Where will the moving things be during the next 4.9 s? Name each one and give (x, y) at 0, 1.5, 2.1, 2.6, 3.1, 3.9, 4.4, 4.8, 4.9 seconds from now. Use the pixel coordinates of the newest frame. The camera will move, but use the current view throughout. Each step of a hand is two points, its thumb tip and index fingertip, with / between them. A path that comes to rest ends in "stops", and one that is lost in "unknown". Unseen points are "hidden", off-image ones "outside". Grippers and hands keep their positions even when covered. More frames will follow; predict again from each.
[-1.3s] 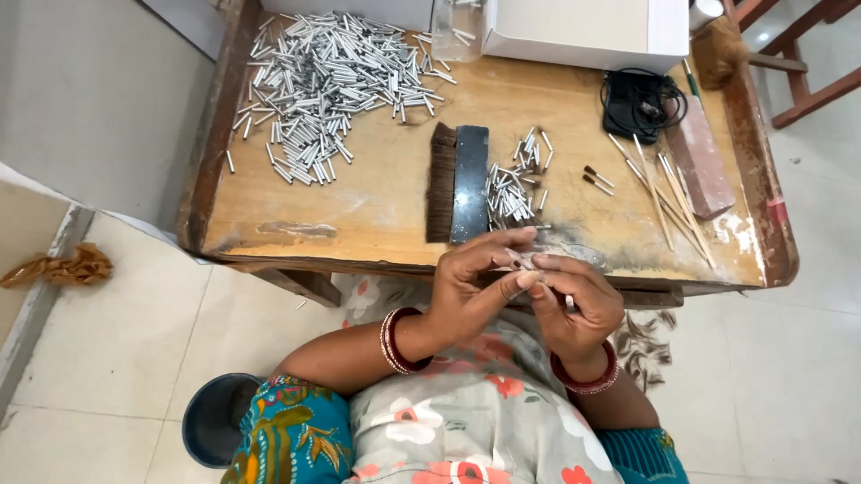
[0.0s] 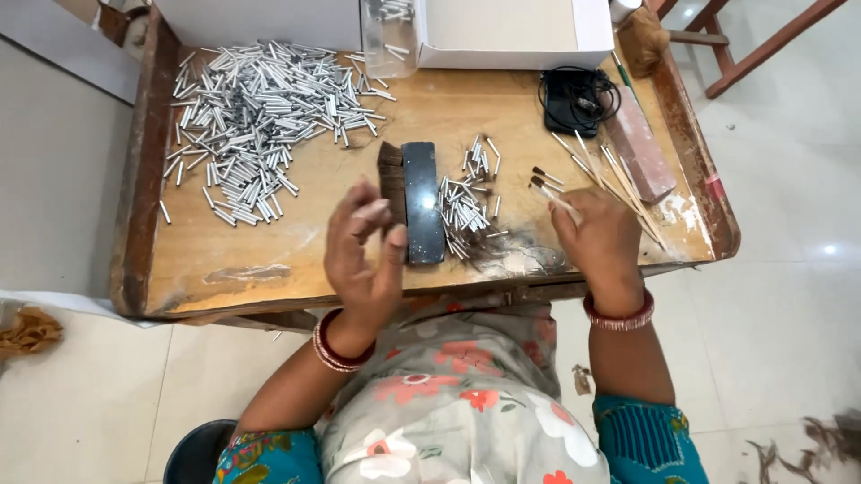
thin wooden stick with dark tip: (557, 200) (507, 157) (497, 295) (486, 304) (496, 287) (662, 234) (490, 232) (601, 273) (495, 260)
metal ferrule with brown bristles: (542, 191) hidden (534, 174) stops
metal ferrule with brown bristles: hidden hidden (454, 250) (452, 246) (444, 241) (358, 199) (382, 215) (384, 206) (390, 215)
left hand: (398, 228)/(381, 204) (395, 219)/(388, 206) (446, 259)/(453, 257) (444, 255)/(451, 252) (440, 251)/(444, 244) (362, 200)/(353, 205) (381, 217)/(377, 212) (382, 216)/(385, 211) (393, 219)/(397, 217)
right hand: (554, 204)/(560, 201) (512, 167)/(521, 163) (469, 282)/(471, 269) (474, 266)/(477, 264) (474, 250)/(479, 249) (641, 245)/(671, 212) (498, 241)/(492, 224) (612, 277)/(618, 276) (498, 266)/(502, 256)

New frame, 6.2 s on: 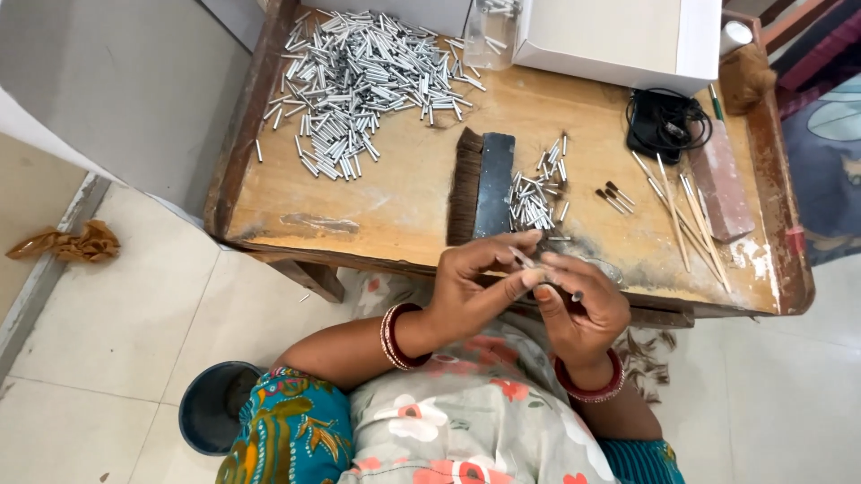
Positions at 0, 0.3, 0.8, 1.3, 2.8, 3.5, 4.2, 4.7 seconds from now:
thin wooden stick with dark tip: (549, 277) (564, 293) (569, 299) (598, 249) (551, 269) (568, 279) (587, 312) (587, 300)
metal ferrule with brown bristles: (522, 258) (522, 255) (522, 274) (580, 228) (613, 198) stops
metal ferrule with brown bristles: hidden hidden hidden hidden (500, 222) (487, 221) (535, 267) (547, 266)
left hand: (524, 266)/(524, 261) (519, 265)/(524, 265) (524, 279)/(533, 257) (522, 254)/(509, 205) (494, 228)/(499, 225) (492, 231)/(496, 231) (523, 258)/(531, 259) (552, 284)/(559, 284)
right hand: (538, 287)/(551, 271) (543, 288)/(549, 278) (539, 293)/(544, 284) (594, 250)/(598, 245) (553, 269)/(558, 255) (547, 272)/(564, 261) (552, 292)/(557, 281) (560, 292)/(560, 280)

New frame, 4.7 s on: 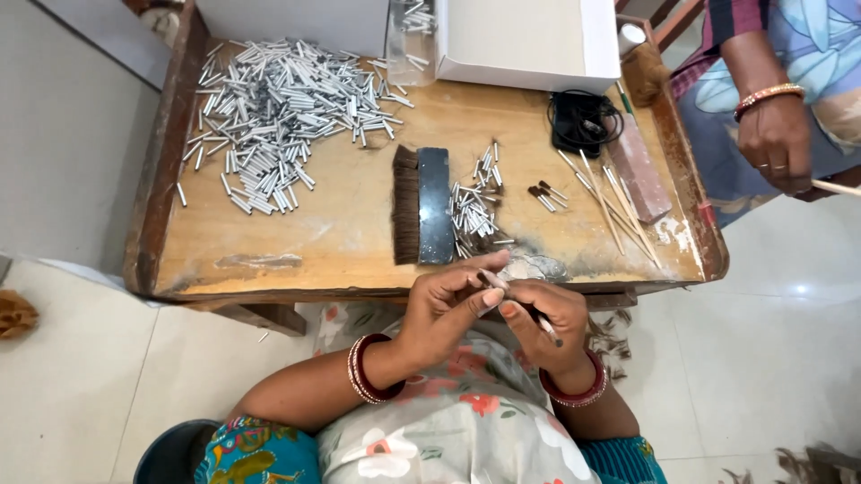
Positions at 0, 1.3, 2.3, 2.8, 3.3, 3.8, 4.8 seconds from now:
thin wooden stick with dark tip: (530, 308) (593, 197) (575, 203) (706, 305) (708, 353) (583, 270) (678, 404)
metal ferrule with brown bristles: (490, 280) (528, 192) stops
left hand: (494, 298)/(501, 296) (389, 205)/(385, 192) (384, 204)/(380, 192) (378, 204)/(372, 191) (381, 204)/(375, 191) (382, 202)/(376, 190) (373, 198)/(386, 211)
right hand: (504, 303)/(503, 292) (581, 201)/(562, 181) (569, 202)/(547, 184) (657, 282)/(699, 213) (693, 268)/(850, 316) (566, 230)/(618, 208) (673, 385)/(608, 303)

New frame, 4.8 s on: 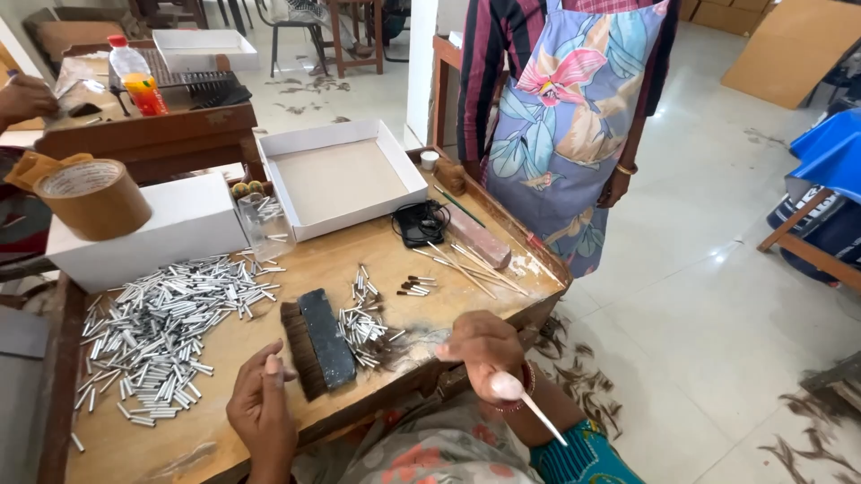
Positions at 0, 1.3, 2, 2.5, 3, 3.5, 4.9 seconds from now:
thin wooden stick with dark tip: (535, 410) (461, 304) (441, 343) (486, 285) (505, 281) (490, 281) (426, 283)
left hand: (268, 367)/(287, 372) (270, 368)/(257, 362) (273, 370)/(252, 363) (263, 362)/(248, 356) (264, 371)/(257, 367) (260, 380)/(284, 401) (290, 407)/(280, 402)
right hand: (525, 397)/(454, 358) (442, 293)/(413, 305) (426, 322)/(418, 300) (475, 277)/(438, 289) (484, 278)/(454, 292) (473, 272)/(445, 293) (439, 300)/(444, 294)

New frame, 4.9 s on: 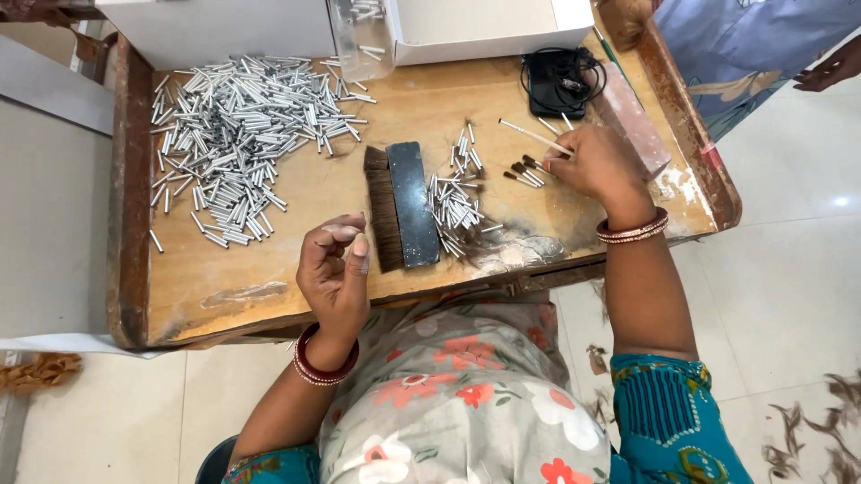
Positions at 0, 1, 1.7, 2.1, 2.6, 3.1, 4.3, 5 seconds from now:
thin wooden stick with dark tip: (537, 138) (536, 139) (531, 143) (526, 147) (503, 115) (485, 113) (519, 314) (494, 200)
left hand: (361, 241)/(352, 233) (360, 242)/(348, 233) (361, 243)/(351, 235) (362, 243)/(355, 235) (365, 243)/(356, 236) (369, 244)/(358, 238) (444, 263)/(439, 252) (443, 232)/(431, 205)
right hand: (546, 165)/(554, 159) (544, 168)/(549, 161) (533, 177)/(549, 171) (528, 179)/(548, 174) (509, 148)/(532, 143) (499, 135)/(510, 136) (475, 289)/(485, 259) (506, 212)/(514, 179)

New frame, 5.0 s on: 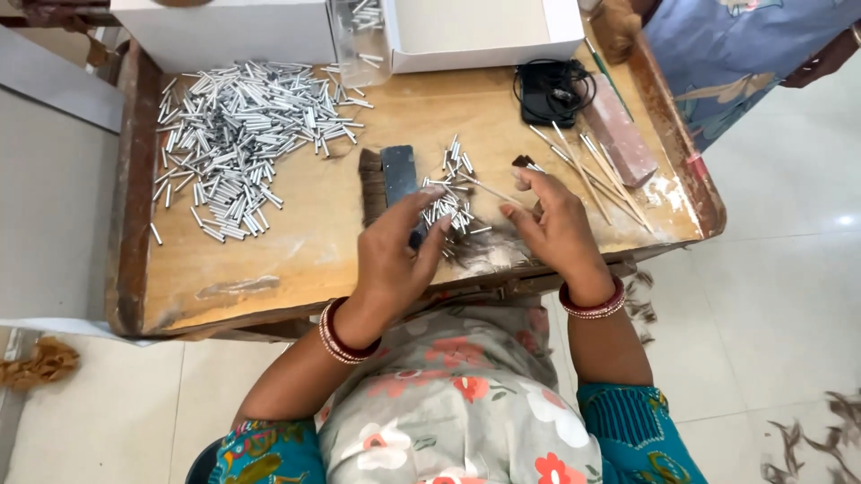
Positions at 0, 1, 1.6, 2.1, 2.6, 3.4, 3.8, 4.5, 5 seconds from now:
thin wooden stick with dark tip: (495, 192) (600, 142) (608, 171) stops
thin pale wooden stick: hidden hidden hidden (609, 141) (499, 136) (514, 147) (525, 276) (472, 259) (456, 256)
metal ferrule with brown bristles: hidden hidden hidden hidden hidden (483, 160) (474, 240) (411, 224) (417, 234)
left hand: (446, 219)/(435, 192) (397, 217)/(390, 208) (394, 215)/(389, 207) (398, 215)/(393, 209) (399, 217)/(396, 210) (424, 217)/(424, 206) (471, 250)/(480, 248) (404, 228)/(408, 226) (420, 241)/(422, 241)
right hand: (507, 205)/(515, 173) (606, 162)/(612, 155) (606, 162)/(613, 155) (609, 154)/(618, 145) (491, 146)/(502, 145) (487, 165)/(498, 161) (476, 271)/(491, 257) (475, 261)/(475, 250) (463, 260)/(467, 254)

